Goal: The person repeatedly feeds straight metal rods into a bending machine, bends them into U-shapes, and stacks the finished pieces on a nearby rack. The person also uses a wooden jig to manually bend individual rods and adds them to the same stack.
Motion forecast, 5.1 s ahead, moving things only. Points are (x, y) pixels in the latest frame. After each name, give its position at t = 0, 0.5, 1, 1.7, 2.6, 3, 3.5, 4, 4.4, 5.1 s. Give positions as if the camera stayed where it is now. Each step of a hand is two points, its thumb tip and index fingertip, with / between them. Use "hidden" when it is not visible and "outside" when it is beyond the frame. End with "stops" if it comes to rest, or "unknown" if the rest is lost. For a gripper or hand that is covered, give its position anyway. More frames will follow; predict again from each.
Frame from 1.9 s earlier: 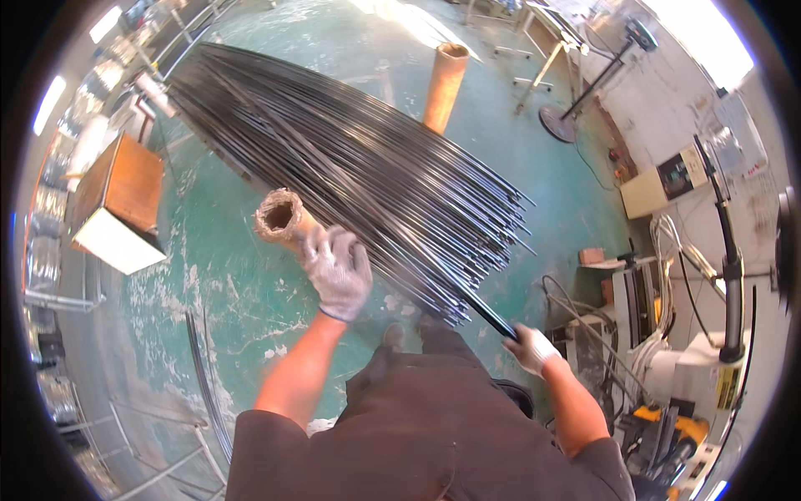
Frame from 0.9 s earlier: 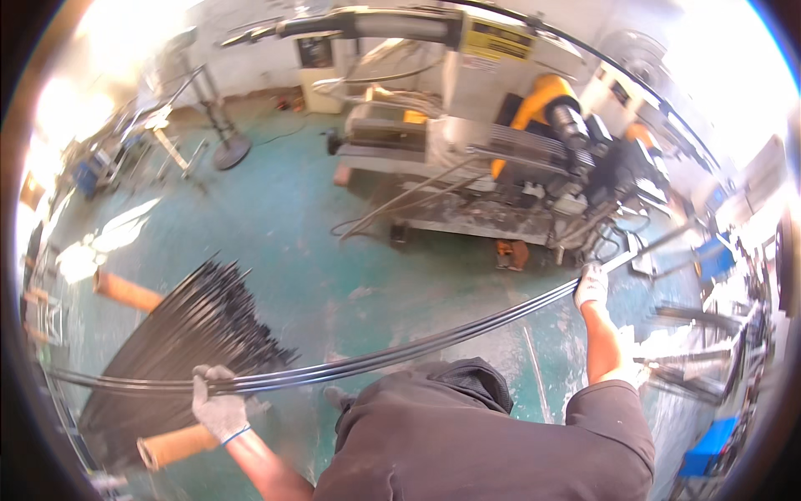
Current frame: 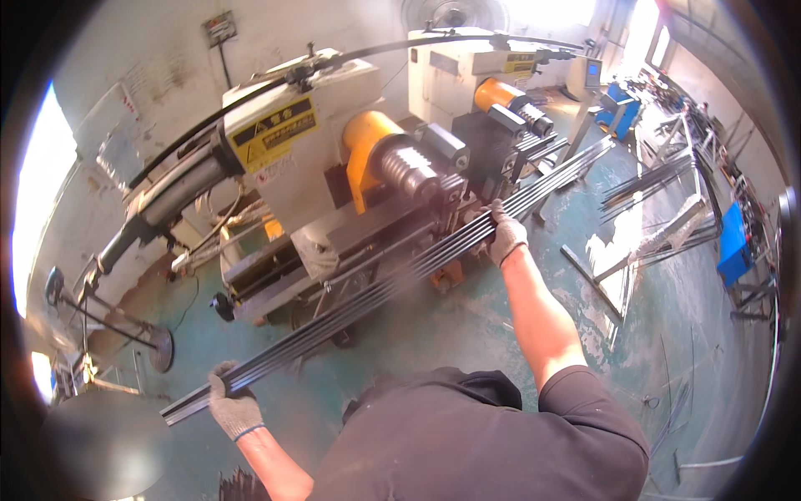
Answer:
bundle of dark metal rods: (432, 259) (449, 193) (453, 182) (455, 190) (454, 189) (449, 187) (454, 174) (414, 198) (394, 202) (446, 194)
left hand: (208, 375)/(215, 369) (247, 310)/(258, 300) (212, 318)/(223, 308) (253, 285)/(263, 275) (257, 282)/(266, 274) (246, 299)/(257, 290) (232, 330)/(247, 317) (157, 378)/(162, 364) (137, 388)/(136, 386) (132, 393)/(135, 385)
right hand: (495, 201)/(487, 207) (474, 168)/(468, 170) (480, 153)/(474, 158) (476, 159)/(472, 164) (485, 157)/(480, 162) (466, 175)/(463, 181) (503, 156)/(487, 167) (478, 263)/(482, 259) (475, 355)/(477, 349) (438, 309)/(432, 321)

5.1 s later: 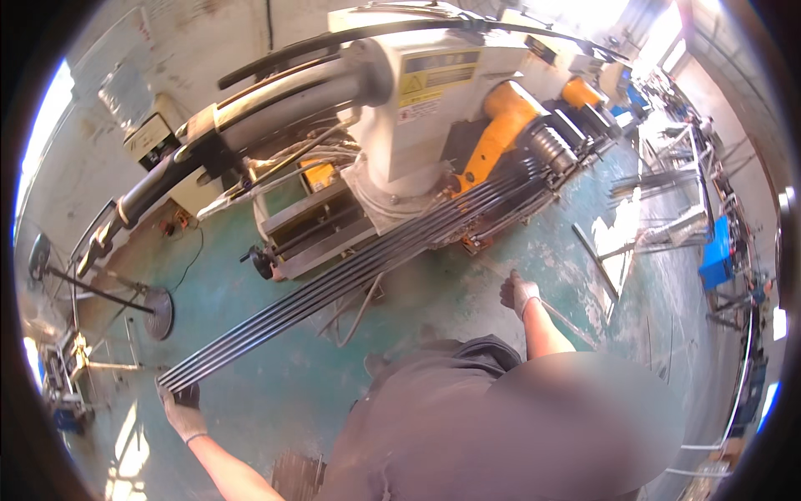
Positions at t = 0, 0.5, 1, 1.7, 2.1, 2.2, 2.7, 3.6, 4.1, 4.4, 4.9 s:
bundle of dark metal rods: (544, 169) (558, 159) (558, 159) (558, 159) (558, 159) (558, 159) (558, 159) (558, 159) (558, 159) (554, 142) (541, 150)
left hand: (160, 388)/(162, 375) (216, 392)/(226, 386) (392, 320)/(392, 320) (424, 296)/(423, 298) (456, 288)/(454, 290) (452, 289)/(448, 290) (446, 317)/(444, 317) (412, 265)/(413, 260) (553, 68)/(489, 57) (613, 47)/(583, 30) (609, 39)/(603, 30)
right hand: (512, 269)/(505, 280) (518, 274)/(515, 283) (544, 252)/(544, 262) (534, 229)/(536, 236) (540, 234)/(540, 239) (546, 250)/(547, 255) (558, 276)/(560, 281) (560, 247)/(558, 249) (586, 148)/(573, 150) (584, 141)/(574, 149) (583, 138)/(574, 134)

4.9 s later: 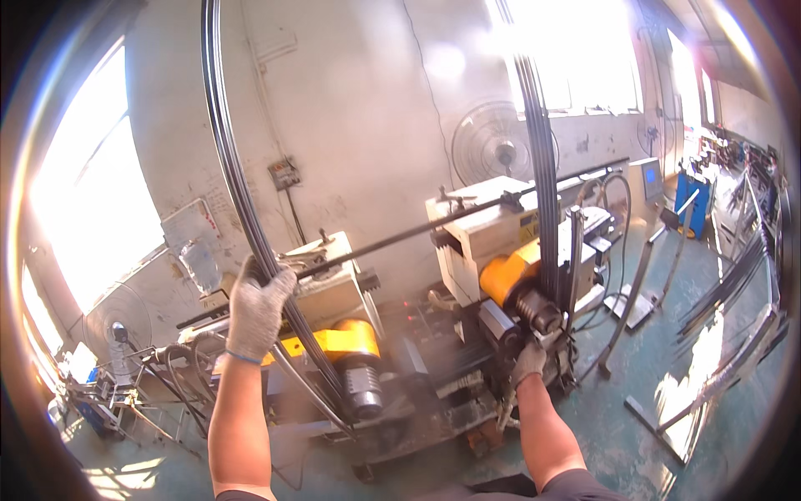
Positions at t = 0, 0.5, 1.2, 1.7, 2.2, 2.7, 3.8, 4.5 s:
bundle of dark metal rods: (444, 369) (454, 364) (458, 360) (456, 359) (451, 370) (448, 380) (651, 473) hidden
left hand: (292, 269)/(285, 263) (286, 278)/(280, 272) (286, 279)/(280, 268) (279, 288)/(273, 281) (271, 286)/(263, 279) (259, 288)/(255, 288) outside (646, 455)/(640, 451)
right hand: (533, 332)/(525, 329) (521, 320)/(516, 323) (519, 319)/(518, 317) (508, 333)/(510, 328) (510, 335)/(507, 332) (510, 339)/(508, 333) (757, 342)/(756, 346) (776, 293)/(776, 288)

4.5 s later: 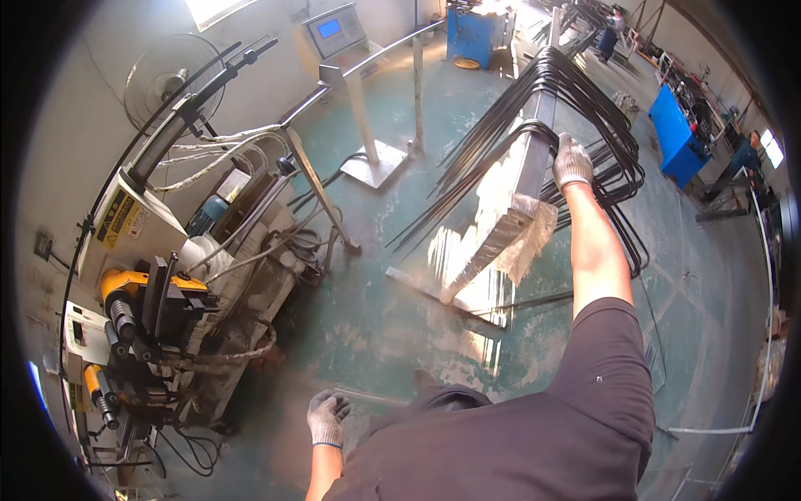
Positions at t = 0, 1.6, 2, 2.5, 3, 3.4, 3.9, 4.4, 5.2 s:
left hand: (331, 401)/(328, 393) outside outside outside outside outside outside outside unknown
right hand: (560, 146)/(561, 138) (277, 438)/(274, 432) outside outside outside outside outside outside (215, 467)/(207, 457)

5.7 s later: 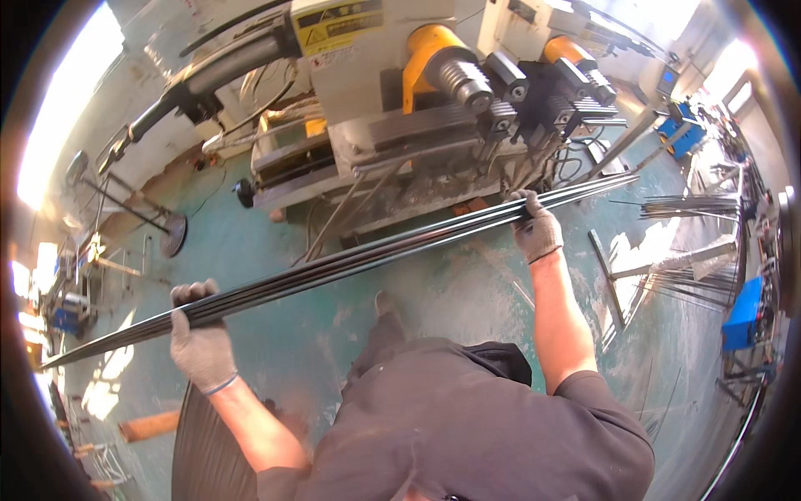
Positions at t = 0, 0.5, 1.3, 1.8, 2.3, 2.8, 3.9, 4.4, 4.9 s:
bundle of dark metal rods: (388, 248) (469, 149) (502, 125) (514, 120) (519, 114) (513, 117) (462, 113) (519, 127) (529, 99)
left hand: (176, 314)/(184, 290) (234, 214)/(242, 207) (267, 171)/(280, 165) (252, 176)/(262, 171) (294, 157)/(306, 151) (269, 177)/(279, 170) (135, 263)/(139, 259) (131, 264)/(139, 258) (167, 279)/(181, 282)
right hand: (531, 194)/(523, 193) (533, 133)/(525, 131) (519, 107)/(513, 106) (535, 105)/(527, 109) (532, 103)/(524, 106) (517, 121)/(513, 122) (521, 248)/(517, 247) (498, 276)/(497, 281) (488, 223)/(485, 234)

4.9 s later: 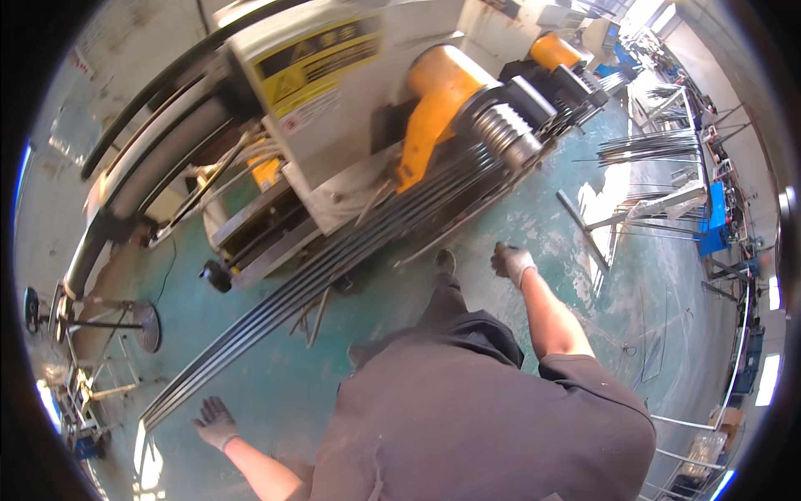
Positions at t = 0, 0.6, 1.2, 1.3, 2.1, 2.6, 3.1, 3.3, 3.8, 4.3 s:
bundle of dark metal rods: (532, 135) (532, 135) (532, 135) (532, 135) (532, 135) (532, 135) (536, 115) (571, 115) (565, 118) (535, 113)
left hand: (190, 417)/(202, 407) (381, 278)/(373, 273) (423, 301)/(420, 299) (430, 311)/(426, 309) (495, 294)/(491, 293) (439, 258)/(429, 253) outside outside outside outside
right hand: (497, 243)/(494, 251) (527, 215)/(527, 223) (558, 263)/(558, 271) (554, 259)/(555, 266) (574, 264)/(575, 271) (563, 218)/(561, 224) (562, 114)/(550, 111) (564, 99)/(549, 95) (559, 86)/(552, 80) (523, 93)/(516, 88)

